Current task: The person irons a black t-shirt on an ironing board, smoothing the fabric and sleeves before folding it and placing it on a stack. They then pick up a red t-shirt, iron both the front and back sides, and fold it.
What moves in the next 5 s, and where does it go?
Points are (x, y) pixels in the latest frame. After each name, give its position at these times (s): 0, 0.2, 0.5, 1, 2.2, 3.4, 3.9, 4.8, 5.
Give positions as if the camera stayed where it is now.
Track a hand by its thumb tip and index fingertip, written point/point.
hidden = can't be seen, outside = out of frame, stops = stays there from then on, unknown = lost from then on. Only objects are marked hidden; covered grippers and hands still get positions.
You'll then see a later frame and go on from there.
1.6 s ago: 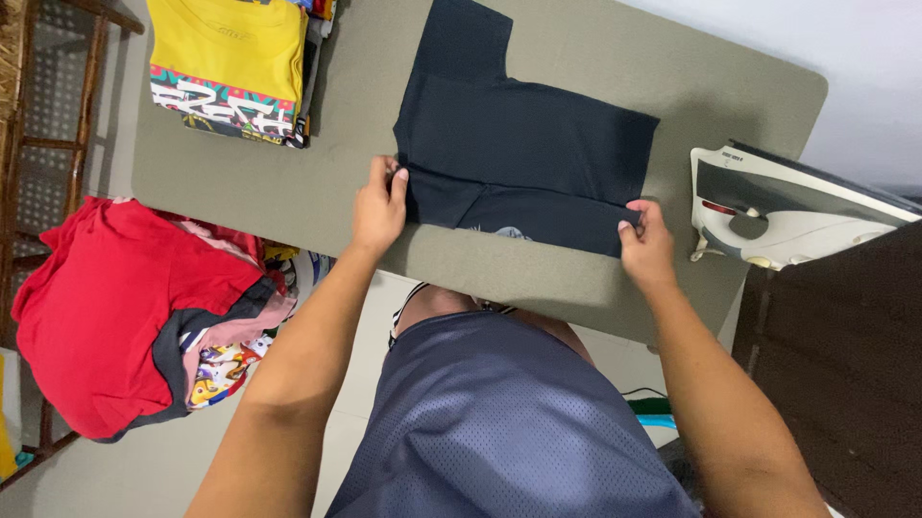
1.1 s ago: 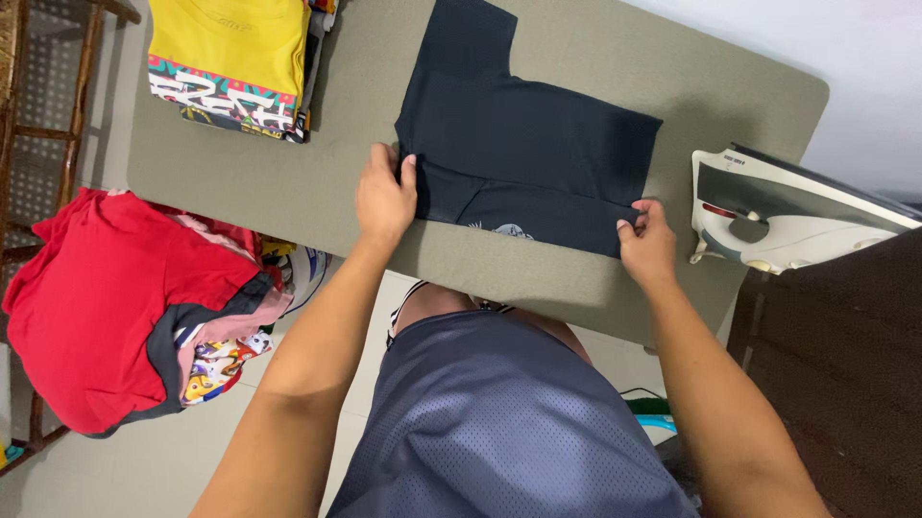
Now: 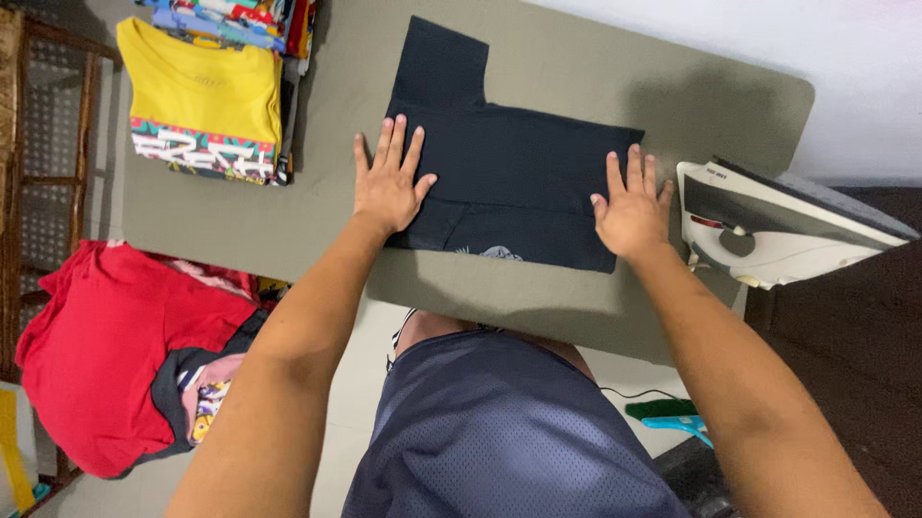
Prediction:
black t-shirt with grey print and red label: (507, 176) (505, 173) (504, 171) (502, 205) (503, 213) (511, 215) (504, 221) (461, 212) (466, 210)
left hand: (432, 176)/(418, 130) (404, 135)/(398, 109) (414, 72)/(395, 60) (386, 167)/(372, 139) (388, 201)/(391, 173) (464, 248)/(473, 201) (449, 253)/(447, 203) (485, 249)/(482, 191) (481, 251)/(482, 183)
right hand: (598, 198)/(615, 154) (604, 171)/(620, 133) (619, 134)/(619, 112) (618, 221)/(616, 207) (456, 223)/(450, 208) (600, 236)/(635, 237) (595, 234)/(612, 217) (493, 242)/(515, 195) (492, 246)/(524, 194)

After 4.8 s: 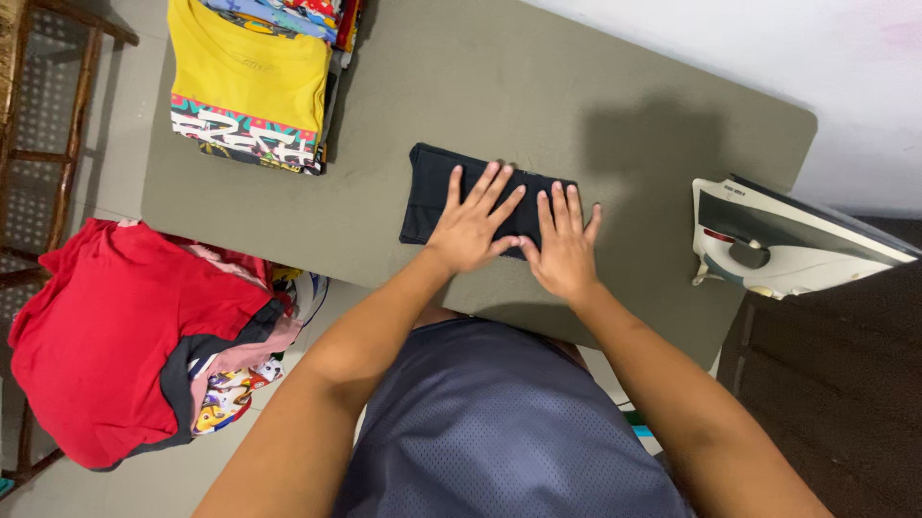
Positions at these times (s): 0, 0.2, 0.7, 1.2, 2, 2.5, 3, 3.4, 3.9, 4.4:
black t-shirt with grey print and red label: (493, 204) (497, 204) (469, 204) (395, 189) (385, 185) (389, 184) (241, 181) (139, 126) (83, 51) (17, 72)
left hand: (515, 242)/(517, 185) (510, 244)/(516, 178) (406, 200)/(410, 190) (420, 196)/(418, 191) (427, 216)/(417, 159) (401, 199)/(402, 199) (319, 211)/(344, 181) (248, 158)/(253, 111) (192, 95)/(130, 37) (279, 110)/(248, 55)
right hand: (521, 236)/(546, 192) (518, 241)/(552, 193) (540, 224)/(562, 213) (449, 221)/(456, 211) (428, 234)/(439, 175) (445, 208)/(462, 201) (393, 236)/(407, 199) (333, 169)/(344, 125) (284, 122)/(308, 83) (459, 222)/(466, 201)

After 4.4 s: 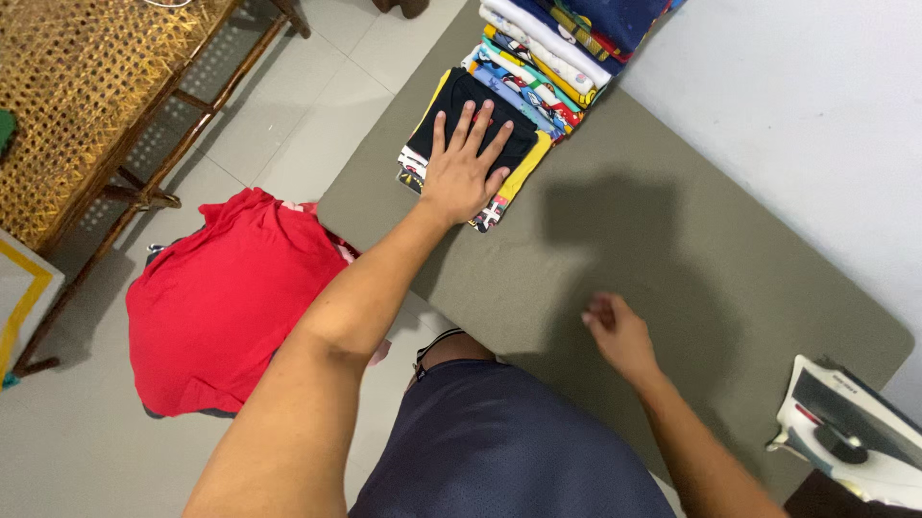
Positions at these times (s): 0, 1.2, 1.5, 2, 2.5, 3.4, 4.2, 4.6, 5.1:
black t-shirt with grey print and red label: (478, 127) (494, 50) stops
red t-shirt with white jumpman logo: (223, 302) (223, 302) (209, 271) (177, 307) (297, 405) outside outside (731, 267) (683, 246)
left hand: (507, 172)/(511, 122) (353, 297)/(342, 294) (288, 272)/(273, 265) (215, 292)/(210, 297) (432, 381)/(424, 370) (688, 312)/(706, 260) (757, 116)/(783, 77) (534, 319)/(546, 312) (562, 207)/(548, 203)
right hand: (588, 317)/(596, 300) (600, 322)/(608, 322) (589, 320)/(596, 317) (558, 315)/(559, 306) (468, 399)/(452, 345) outside outside (687, 399)/(701, 386) (683, 354)/(694, 364)

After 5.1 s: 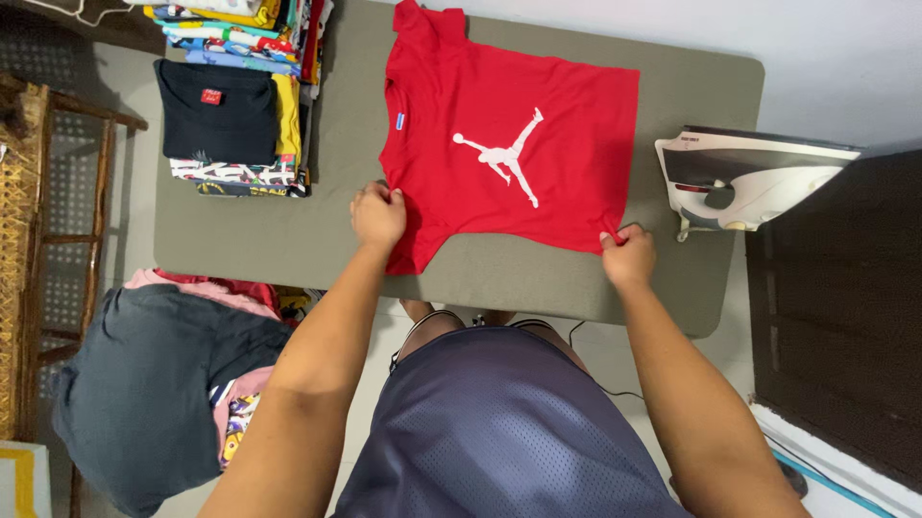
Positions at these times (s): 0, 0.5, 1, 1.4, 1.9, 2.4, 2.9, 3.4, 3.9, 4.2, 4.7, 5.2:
red t-shirt with white jumpman logo: (507, 151) (496, 165) (523, 113) (496, 185) (494, 180) (498, 173) (495, 159) (496, 153) (488, 147) (487, 142) (483, 155) (475, 172)
left hand: (396, 188)/(384, 192) (341, 159)/(332, 160) (297, 126)/(276, 100) (385, 249)/(363, 234) (364, 256)/(357, 248) (411, 76)/(386, 66) (386, 56)/(366, 38) (377, 63)/(360, 54) (367, 100)/(344, 90) (375, 180)/(351, 168) (364, 196)/(347, 193) (373, 271)/(363, 272)
right hand: (602, 235)/(619, 238) (653, 225)/(664, 209) (754, 170)/(765, 153) (608, 287)/(611, 270) (610, 289)/(613, 269) (607, 99)/(618, 77) (634, 82)/(640, 75) (603, 96)/(614, 72) (562, 143)/(582, 94) (561, 232)/(566, 187) (573, 273)/(578, 259) (441, 302)/(425, 276)

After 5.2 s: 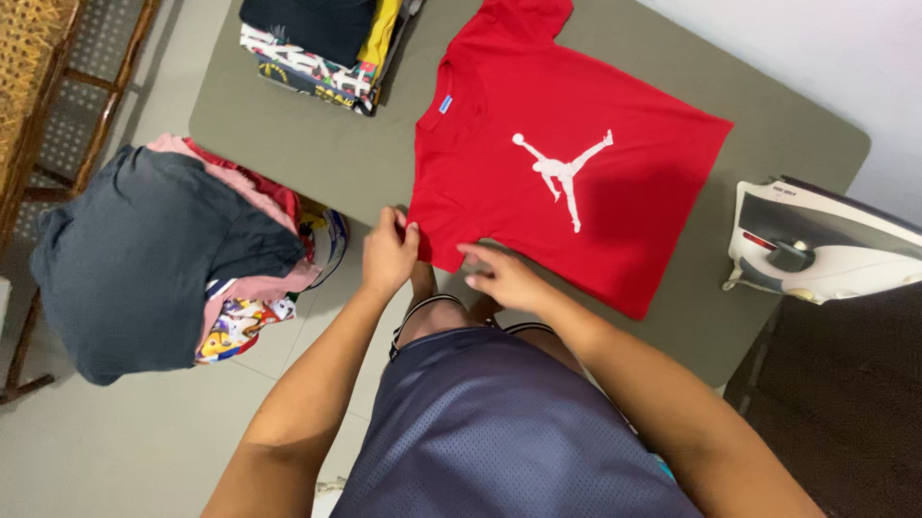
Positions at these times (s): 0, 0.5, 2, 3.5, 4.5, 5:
red t-shirt with white jumpman logo: (562, 161) (560, 169) (569, 156) (569, 156) (566, 129) (564, 130)
white and grey clothes iron: (818, 242) (818, 242) (855, 210) (608, 254) (511, 188) (490, 181)
left hand: (413, 224)/(401, 222) (410, 233)/(412, 216) (511, 278)/(534, 254) (433, 195)/(426, 152) (439, 239)/(426, 241) (458, 243)/(416, 231)
right hand: (470, 279)/(462, 248) (492, 279)/(493, 264) (834, 256)/(868, 247) (614, 255)/(625, 227) (508, 180)/(524, 160) (486, 172)/(506, 152)

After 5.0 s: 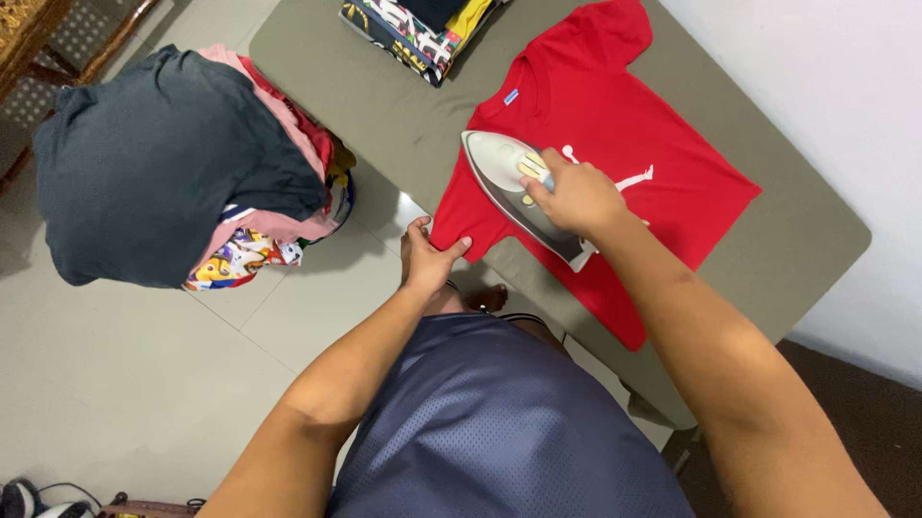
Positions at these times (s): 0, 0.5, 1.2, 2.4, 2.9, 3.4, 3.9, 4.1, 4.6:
red t-shirt with white jumpman logo: (598, 161) (595, 163) (603, 173) (605, 178) (605, 178) (605, 178) (605, 178) (605, 178) (581, 194)
white and grey clothes iron: (521, 190) (523, 211) (503, 239) (661, 306) (595, 179) (587, 141) (581, 151) (628, 194) (619, 111)
left hand: (466, 240)/(427, 217) (446, 227)/(433, 224) (429, 226)/(419, 222) (513, 188)/(524, 139) (507, 180)/(511, 137) (490, 168)/(492, 127) (494, 125)/(493, 106) (526, 67)/(527, 45) (550, 12)/outside
right hand: (525, 180)/(546, 166) (535, 212)/(551, 189) (500, 238)/(522, 215) (675, 305)/(689, 296) (604, 173)/(624, 162) (594, 126)/(618, 126) (590, 138)/(613, 140) (648, 184)/(661, 193) (629, 108)/(649, 110)

